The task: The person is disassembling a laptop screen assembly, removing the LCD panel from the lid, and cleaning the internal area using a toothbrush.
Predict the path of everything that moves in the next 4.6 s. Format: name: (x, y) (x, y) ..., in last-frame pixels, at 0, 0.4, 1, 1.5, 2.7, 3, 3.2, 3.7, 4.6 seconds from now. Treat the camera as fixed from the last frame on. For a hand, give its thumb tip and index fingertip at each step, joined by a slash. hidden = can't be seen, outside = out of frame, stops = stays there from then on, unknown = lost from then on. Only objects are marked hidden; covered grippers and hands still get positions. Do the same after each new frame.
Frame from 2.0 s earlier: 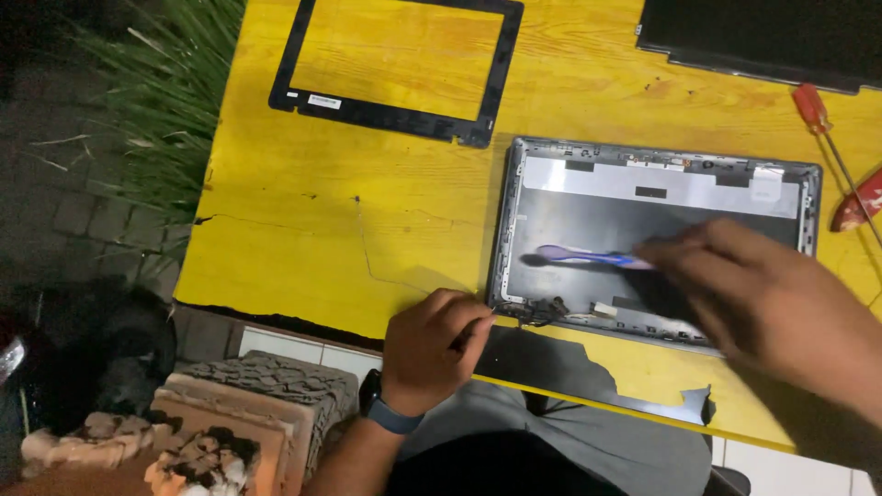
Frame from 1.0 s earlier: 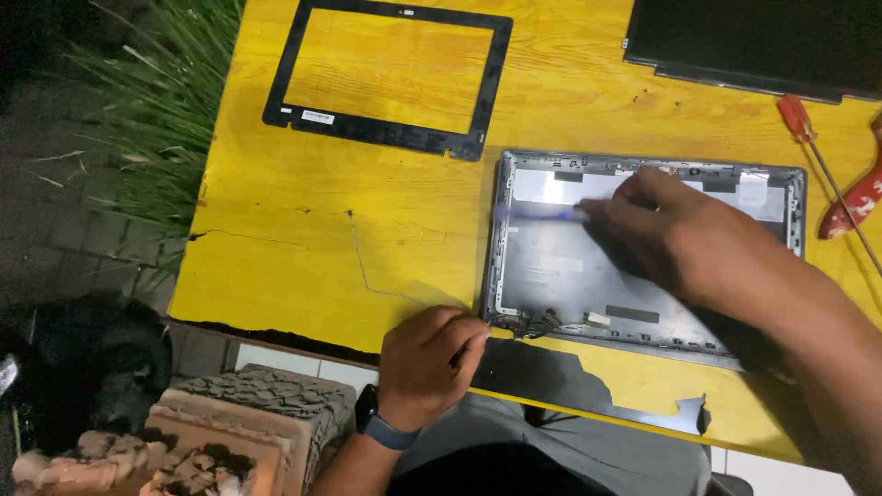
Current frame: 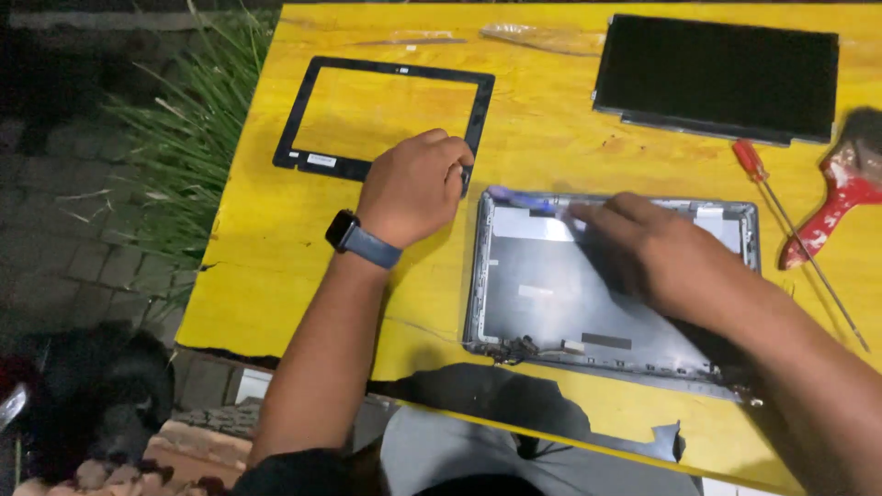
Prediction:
blue toothbrush: (558, 207) (557, 214) (581, 210) (624, 194) (593, 307) (596, 323) (562, 319) (658, 313) (740, 325)
gray laptop lid: (611, 289) (611, 289) (608, 278) (606, 278) (606, 275) (604, 271) (604, 274) (601, 269) (600, 265)
display cable with connector: (546, 350) (546, 350) (546, 350) (546, 350) (546, 350) (546, 350) (546, 350) (546, 350) (535, 330)
left hand: (457, 165)/(469, 163) (461, 175)/(481, 176) (468, 188)/(493, 185) (481, 198)/(493, 188) (482, 195)/(486, 190) (482, 195)/(484, 188) (482, 195)/(485, 189) (489, 192)/(498, 173) (547, 306)/(544, 311)
right hand: (602, 255)/(571, 209) (624, 268)/(578, 211) (660, 273)/(602, 208) (660, 230)/(648, 187) (636, 303)/(591, 295) (654, 352)/(591, 300) (630, 313)/(575, 302) (726, 308)/(673, 308) (833, 375)/(802, 355)

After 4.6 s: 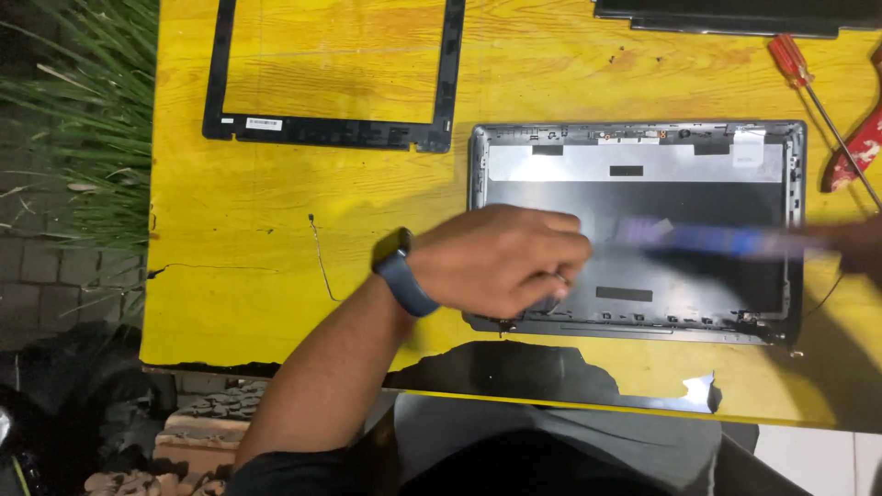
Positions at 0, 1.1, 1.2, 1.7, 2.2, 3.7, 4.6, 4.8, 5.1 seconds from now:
blue toothbrush: (744, 242) (583, 372) (600, 364) (597, 373) (731, 339) (627, 273) stops
display cable with connector: (549, 303) (528, 281) (526, 283) (527, 282) (564, 284) (568, 295) (557, 311) (552, 312) (565, 300)
left hand: (564, 280)/(561, 288) (527, 268)/(522, 265) (524, 266)/(525, 264) (526, 267)/(524, 261) (545, 285)/(547, 281) (529, 302)/(552, 281) (530, 297)/(543, 265) (525, 294)/(545, 265) (531, 294)/(541, 275)
right hand: (843, 284)/(811, 267) (635, 431)/(610, 374) (665, 425)/(626, 361) (653, 434)/(617, 360) (767, 390)/(753, 334) (577, 313)/(588, 257) (565, 333)/(576, 290) (561, 334)/(574, 299) (574, 314)/(583, 274)

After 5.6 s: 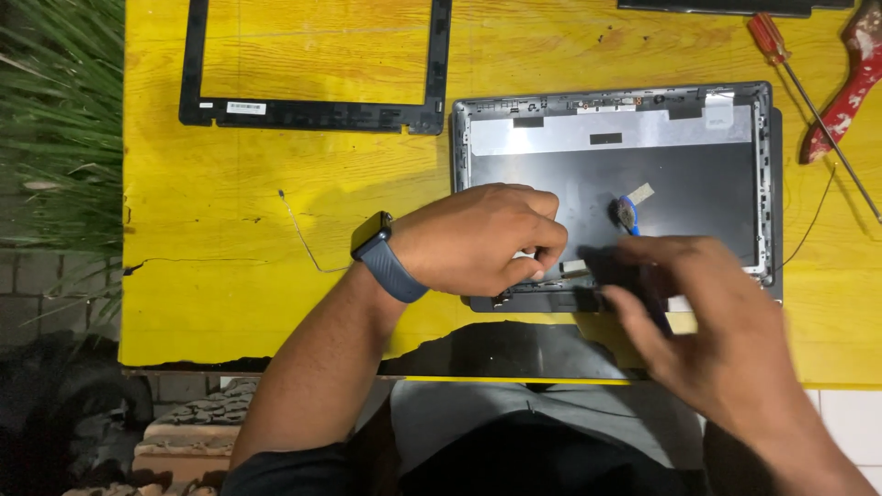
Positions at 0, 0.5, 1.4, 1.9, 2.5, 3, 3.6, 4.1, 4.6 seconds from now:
blue toothbrush: (633, 231) (656, 266) (716, 336) (700, 344) (680, 384) outside outside (881, 247) (868, 295)
gray laptop lid: (612, 190) (612, 190) (612, 190) (612, 190) (612, 190) (608, 198) (605, 204) (601, 206) (596, 207)
display cable with connector: (568, 273) (563, 273) (560, 272) (557, 271) (556, 270) (550, 270) (540, 274) stops
left hand: (536, 264)/(533, 271) (546, 279)/(532, 265) (550, 286)/(537, 263) (549, 286)/(538, 262) (546, 288)/(543, 261) (550, 290)/(590, 230) (550, 284)/(587, 240) stops
right hand: (610, 293)/(623, 249) (632, 331)/(653, 273) (710, 404)/(725, 337) (679, 408)/(693, 338) (681, 441)/(673, 367) outside/(865, 288) outside/(844, 282) outside/(841, 244) outside/(829, 281)

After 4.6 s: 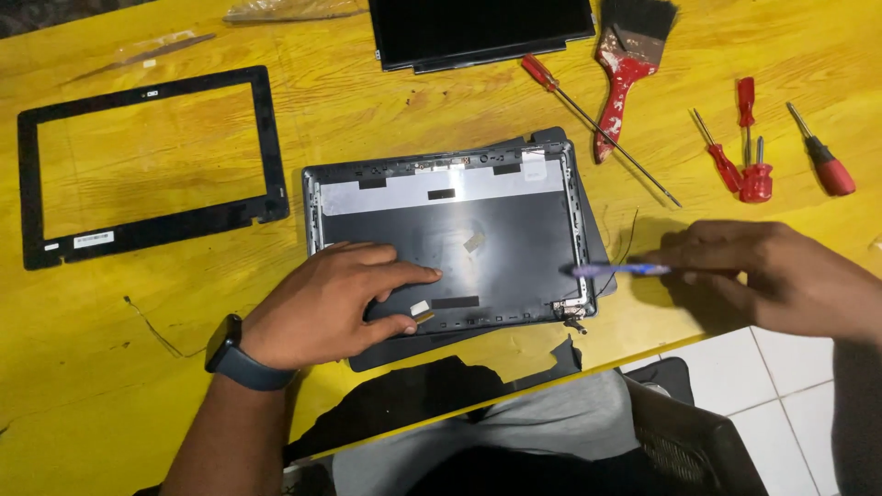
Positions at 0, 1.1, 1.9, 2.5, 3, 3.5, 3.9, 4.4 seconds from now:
blue toothbrush: (645, 270) (630, 245) (655, 206) (637, 251) stops
long red-handled screwdriver: (597, 128) (597, 128) (597, 128) (600, 127) (627, 149) (767, 120) (755, 119) (727, 159)
right hand: (699, 277)/(647, 257) (686, 268)/(641, 240) (700, 254)/(668, 203) (661, 186)/(655, 202) (697, 223)/(686, 229) (649, 196)/(643, 188) (609, 209)/(598, 204) (597, 215)/(592, 216)

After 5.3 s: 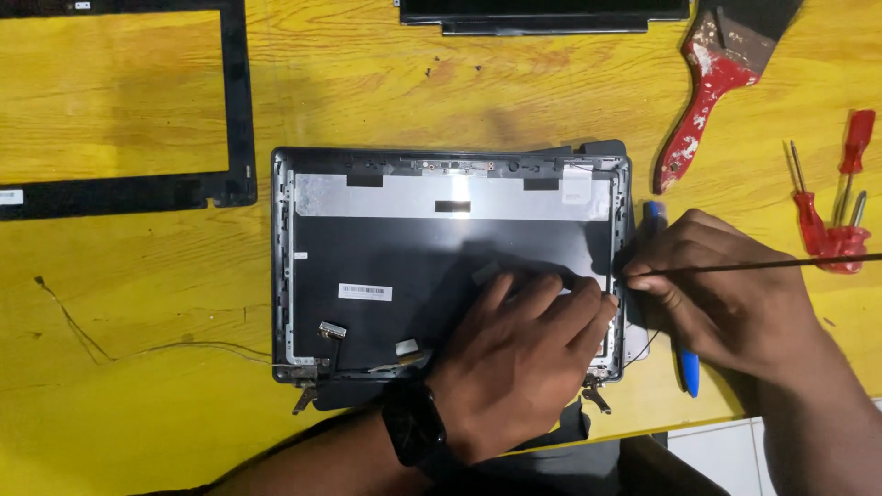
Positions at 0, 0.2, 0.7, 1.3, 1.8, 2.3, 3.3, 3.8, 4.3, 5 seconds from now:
long red-handled screwdriver: (786, 263) (780, 263) (769, 262) (818, 283) (824, 237) (790, 264) (778, 273) (796, 273) (808, 263) (803, 269)
left hand: (566, 357)/(609, 303) (573, 351)/(607, 307) (589, 337)/(601, 318) (754, 315)/(783, 308) (738, 315)/(739, 263) (661, 279)/(714, 260) (667, 277)/(702, 283) (684, 273)/(701, 293) (691, 275)/(717, 282) (685, 284)/(713, 276)
right hand: (637, 280)/(628, 277) (625, 286)/(629, 274) (613, 276)/(657, 298) (657, 287)/(680, 288) (757, 291)/(788, 256) (714, 322)/(755, 271) (709, 338)/(761, 256) (770, 294)/(761, 264) (751, 287)/(750, 253) (759, 297)/(753, 257)

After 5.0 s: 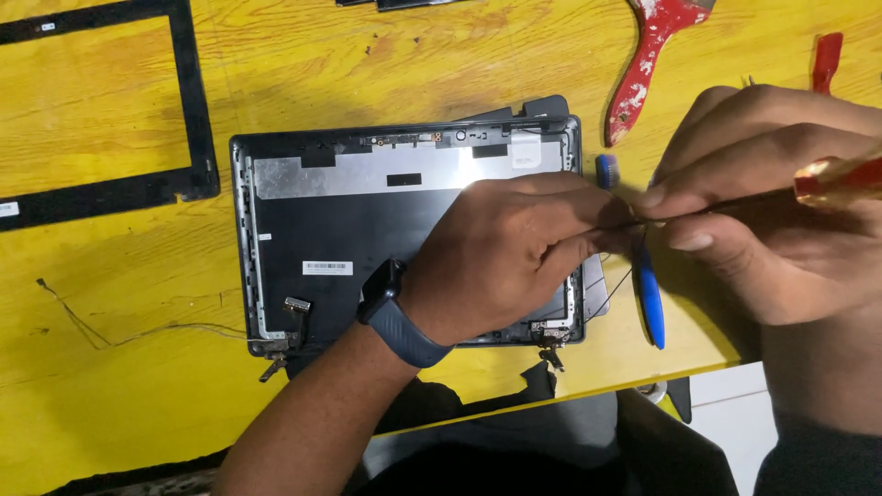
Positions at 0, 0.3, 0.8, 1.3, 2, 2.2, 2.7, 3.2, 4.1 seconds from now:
long red-handled screwdriver: (724, 205) (723, 208) (722, 205) (724, 210) (726, 97) (717, 83) (692, 98) (681, 104) (741, 57)
left hand: (607, 232)/(632, 221) (618, 240)/(637, 219) (605, 231)/(622, 221) (621, 243)/(640, 218) (556, 245)/(540, 230) (563, 261)/(564, 194) (529, 249)/(556, 181) (529, 249)/(559, 180) (531, 259)/(559, 185)
right hand: (666, 235)/(660, 196) (673, 232)/(663, 197) (667, 227)/(662, 195) (679, 232)/(665, 205) outside/(824, 13) (831, 17)/(782, 19) (791, 45)/(753, 40) (783, 57)/(754, 40) (676, 77)/(698, 64)

